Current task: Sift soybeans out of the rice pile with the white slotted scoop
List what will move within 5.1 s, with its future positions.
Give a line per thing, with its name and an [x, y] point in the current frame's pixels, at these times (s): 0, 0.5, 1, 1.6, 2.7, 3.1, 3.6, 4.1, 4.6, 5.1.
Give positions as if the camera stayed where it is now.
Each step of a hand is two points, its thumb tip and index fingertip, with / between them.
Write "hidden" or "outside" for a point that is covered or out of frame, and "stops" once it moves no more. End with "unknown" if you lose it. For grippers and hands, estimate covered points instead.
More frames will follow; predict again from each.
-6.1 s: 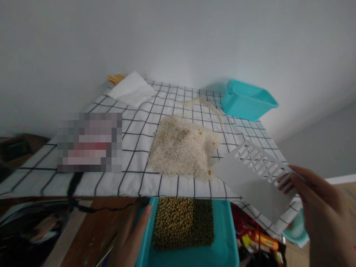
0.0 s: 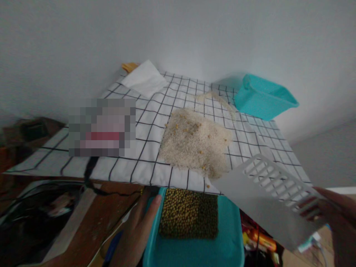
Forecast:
white slotted scoop: hidden [265, 191] [261, 193] [251, 189] [257, 186] [261, 185] [257, 187] [257, 192] [253, 184] [249, 169]

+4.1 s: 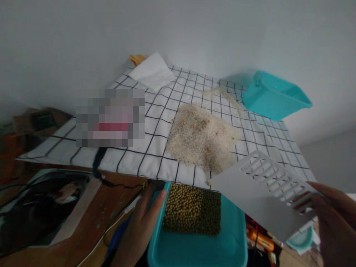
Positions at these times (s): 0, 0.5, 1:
white slotted scoop: [264, 193] [261, 184] [257, 169]
right hand: [313, 200]/[312, 190] [306, 189]/[308, 179] [304, 175]/[301, 166]

